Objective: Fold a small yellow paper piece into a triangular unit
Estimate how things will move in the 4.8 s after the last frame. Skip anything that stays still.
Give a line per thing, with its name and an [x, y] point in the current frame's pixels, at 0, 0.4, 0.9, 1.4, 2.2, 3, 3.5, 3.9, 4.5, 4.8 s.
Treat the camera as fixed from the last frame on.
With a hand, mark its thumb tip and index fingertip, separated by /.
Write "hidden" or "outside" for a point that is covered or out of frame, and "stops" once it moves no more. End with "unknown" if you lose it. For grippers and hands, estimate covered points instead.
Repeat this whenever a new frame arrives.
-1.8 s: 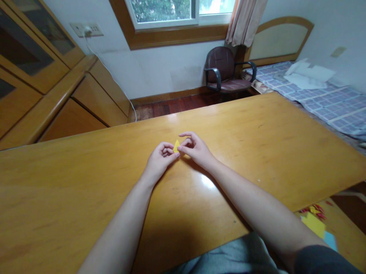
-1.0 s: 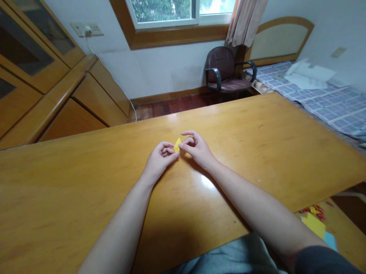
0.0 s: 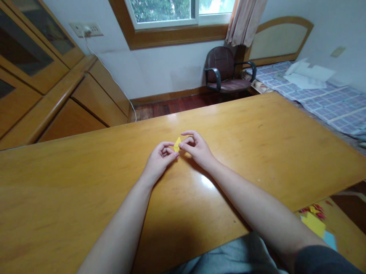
left hand: [179, 153]/[174, 146] [179, 152]/[173, 146] [178, 152]/[172, 146] [179, 153]/[172, 148] [178, 152]/[171, 147] [179, 151]/[177, 154] [178, 151]/[175, 154] [179, 152]/[175, 156] [170, 147]/[169, 148] [176, 149]/[174, 151]
right hand: [180, 144]/[182, 135] [179, 145]/[181, 135] [177, 150]/[179, 136] [180, 148]/[180, 136] [181, 144]/[183, 133] [181, 143]/[183, 131] [180, 143]/[182, 131] [179, 144]/[182, 130] [178, 147]/[178, 144] [177, 148]/[176, 146]

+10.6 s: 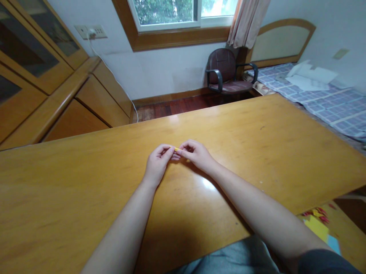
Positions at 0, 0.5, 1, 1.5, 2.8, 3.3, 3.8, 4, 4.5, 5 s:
right hand: [177, 152]/[179, 153] [178, 152]/[180, 152] [178, 152]/[180, 153] [177, 152]/[180, 153] [179, 151]/[179, 153] [181, 145]/[179, 149] [179, 150]/[180, 153] stops

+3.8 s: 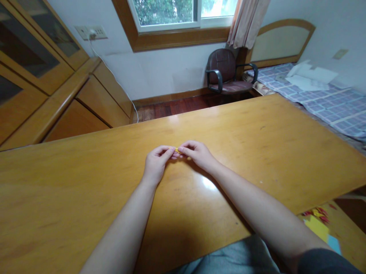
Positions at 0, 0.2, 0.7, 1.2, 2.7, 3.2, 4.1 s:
small folded yellow paper: [177, 150] [178, 151] [176, 150] [175, 149] [173, 142] stops
right hand: [178, 149]/[180, 152] [179, 149]/[179, 153] [178, 152]/[179, 154] [178, 151]/[180, 153] [175, 139]/[175, 143] [173, 147]/[175, 152] [173, 144]/[175, 150]

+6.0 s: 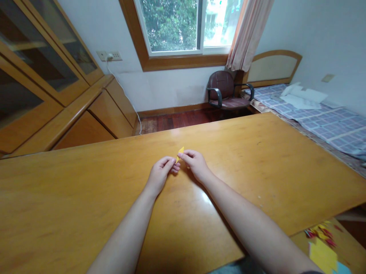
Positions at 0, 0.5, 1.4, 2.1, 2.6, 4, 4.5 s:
left hand: [176, 160]/[177, 163] [178, 162]/[177, 165] [180, 163]/[178, 167] [180, 164]/[177, 168] [180, 164]/[178, 168] [178, 160]/[171, 156] [177, 161]/[172, 157]

